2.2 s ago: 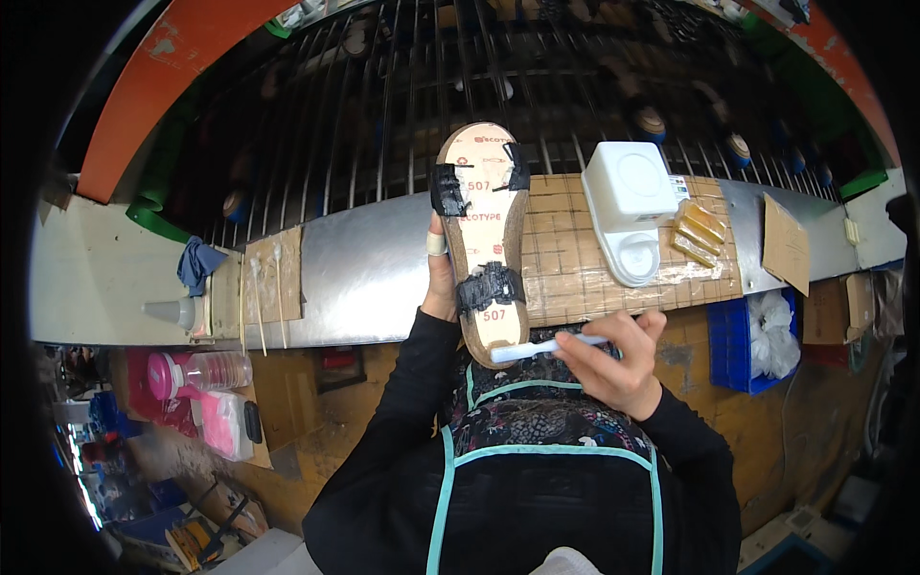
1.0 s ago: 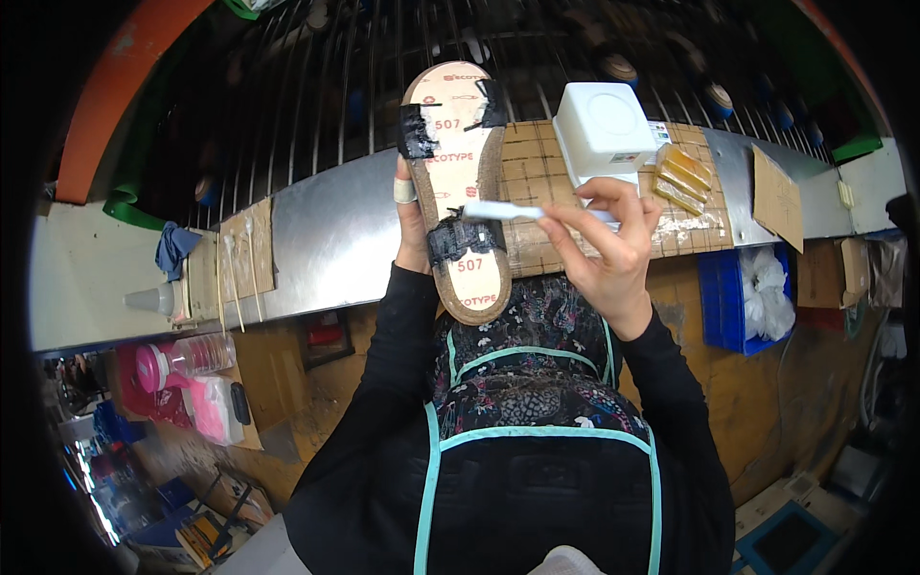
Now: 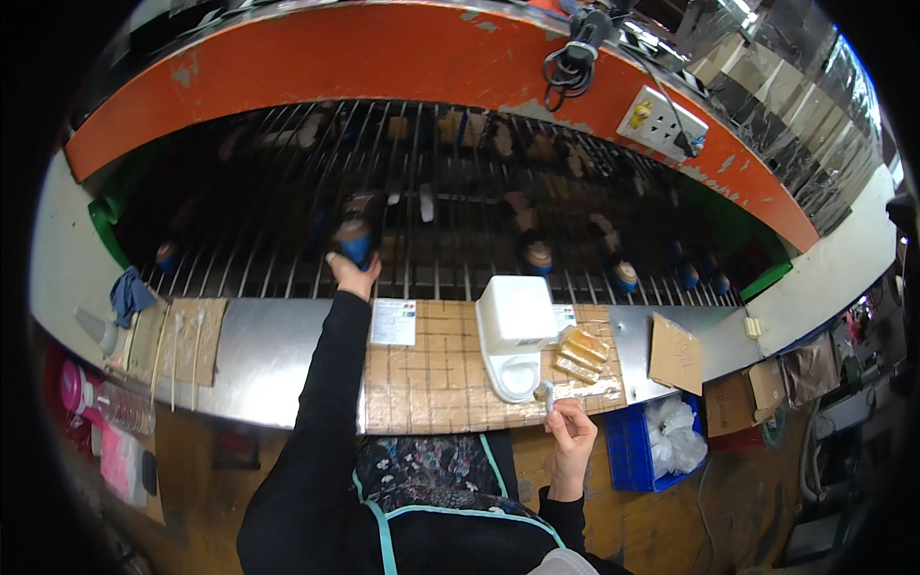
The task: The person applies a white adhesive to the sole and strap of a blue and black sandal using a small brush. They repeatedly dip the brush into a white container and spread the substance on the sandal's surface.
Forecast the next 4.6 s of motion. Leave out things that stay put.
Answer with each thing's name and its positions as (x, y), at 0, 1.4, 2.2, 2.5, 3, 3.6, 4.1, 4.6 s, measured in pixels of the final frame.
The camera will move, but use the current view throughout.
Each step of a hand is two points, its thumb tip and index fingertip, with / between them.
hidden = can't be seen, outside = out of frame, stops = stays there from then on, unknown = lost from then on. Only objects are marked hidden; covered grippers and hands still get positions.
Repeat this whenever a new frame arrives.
black-strapped sandal on blue last: (538, 257) (557, 293) (310, 380) (303, 375) (330, 377) (435, 381) stops
small pale blue brush: (548, 400) (656, 298) (543, 384) (541, 384) (542, 394) (541, 367) (493, 367) (516, 329)
left hand: (325, 249)/(355, 247) (456, 334)/(486, 321) (365, 414)/(328, 342) (369, 396)/(302, 344) (366, 360)/(306, 334) (443, 374)/(429, 353) (443, 386)/(441, 382) (442, 389)/(439, 387)
right hand: (550, 411)/(548, 407) (619, 327)/(633, 317) (551, 393)/(556, 390) (548, 394)/(551, 388) (552, 395)/(552, 402) (552, 386)/(561, 375) (503, 382)/(510, 367) (521, 343)/(530, 328)

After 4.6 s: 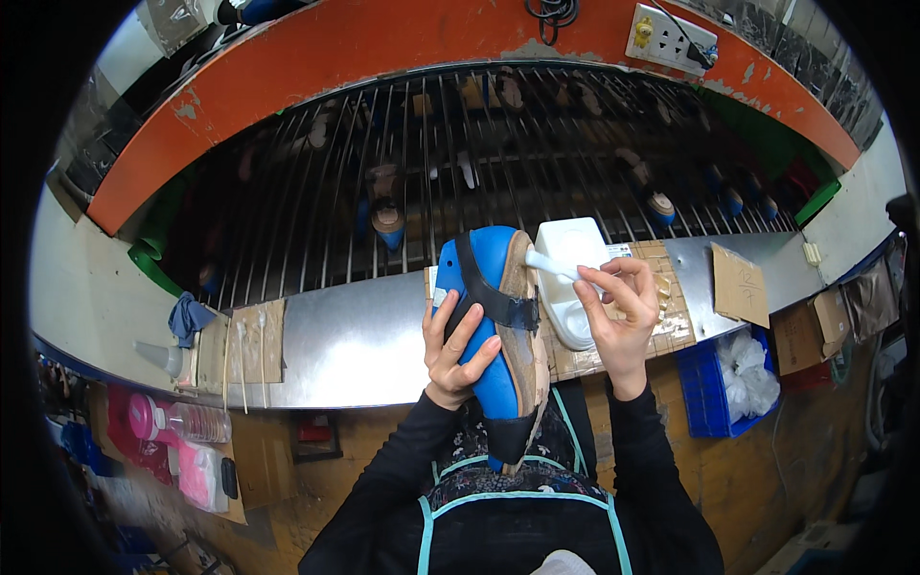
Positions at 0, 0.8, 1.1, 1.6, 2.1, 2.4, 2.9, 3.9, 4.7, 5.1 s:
black-strapped sandal on blue last: (499, 339) (508, 337) (509, 337) (512, 336) (516, 340) (512, 336) (501, 334) (501, 329) (482, 314) (483, 311)
small pale blue brush: (568, 272) (577, 289) (573, 303) (587, 288) (577, 310) (578, 321) (563, 333) (564, 310) (556, 352) (566, 319)
left hand: (503, 344)/(498, 341) (516, 346)/(512, 336) (517, 342)/(513, 332) (522, 346)/(518, 327) (522, 341)/(519, 324) (521, 333)/(506, 313) (511, 330)/(502, 318) (506, 324)/(504, 315) (490, 302)/(478, 290) (486, 300)/(470, 281)
right hand: (576, 285)/(582, 268) (594, 303)/(599, 287) (590, 315)/(593, 296) (602, 305)/(608, 286) (599, 319)/(600, 302) (592, 327)/(593, 310) (581, 347)/(584, 330) (584, 325)/(589, 306) (569, 361)/(573, 344) (575, 338)/(577, 324)

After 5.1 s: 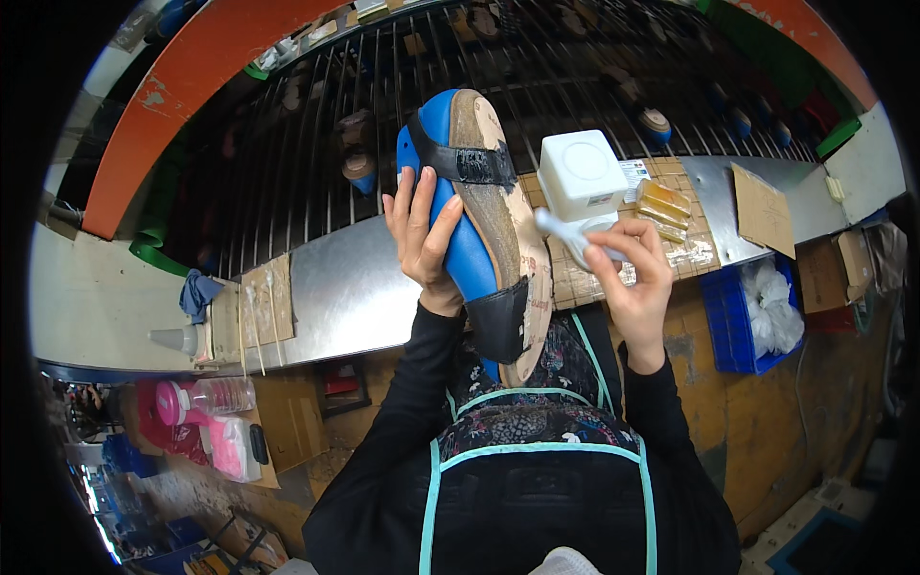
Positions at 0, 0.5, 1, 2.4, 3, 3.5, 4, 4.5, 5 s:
black-strapped sandal on blue last: (480, 233) (471, 234) (470, 231) (469, 221) (465, 210) (486, 205) (518, 208) (534, 233) (549, 277)
small pale blue brush: (575, 237) (562, 294) (561, 273) (579, 294) (585, 268) (592, 273) (575, 226) (565, 215) (583, 241)
left hand: (484, 221)/(462, 201) (480, 219)/(453, 195) (478, 216)/(452, 191) (457, 206)/(441, 170) (460, 201)/(445, 165) (474, 202)/(457, 162) (517, 227)/(493, 181) (544, 317)/(547, 251) (552, 358)/(572, 306)
right hand: (587, 257)/(588, 242) (571, 306)/(572, 290) (571, 283)/(573, 266) (585, 300)/(588, 281) (593, 282)/(600, 264) (589, 283)/(593, 265) (575, 236)/(576, 215) (567, 225)/(565, 205) (584, 250)/(584, 232)

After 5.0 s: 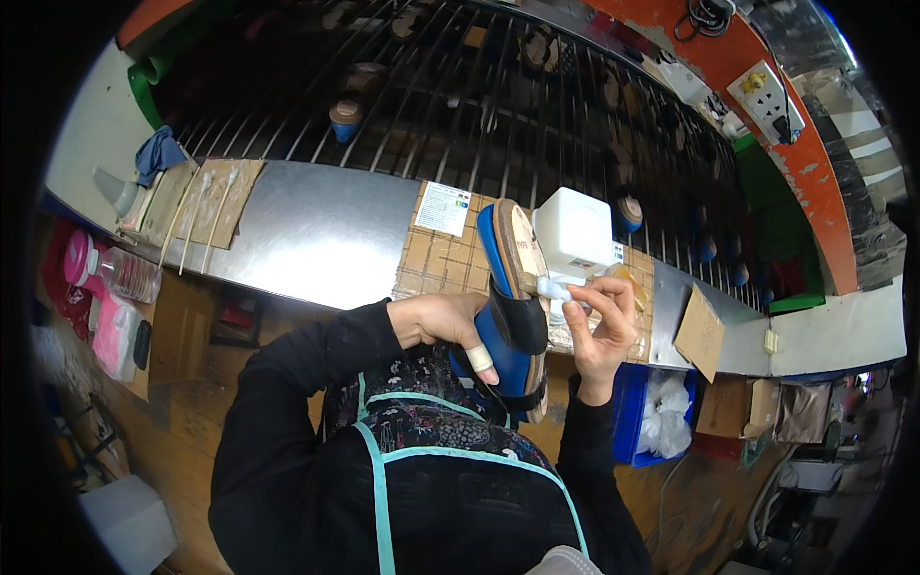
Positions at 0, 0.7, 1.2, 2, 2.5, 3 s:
black-strapped sandal on blue last: (513, 309) (482, 317) (409, 258) (472, 273) stops
small pale blue brush: (565, 293) (570, 321) (578, 319) (573, 293) (527, 280) (534, 236)
left hand: (490, 385)/(517, 344) (452, 376)/(502, 317) (357, 204)/(458, 229) (447, 237)/(478, 245) (468, 290)/(478, 267) (467, 289)/(476, 260)
right hand: (561, 301)/(570, 286) (571, 325)/(575, 314) (586, 324)/(589, 324) (581, 310)/(592, 301) (534, 296)/(543, 282) (545, 255)/(553, 242)

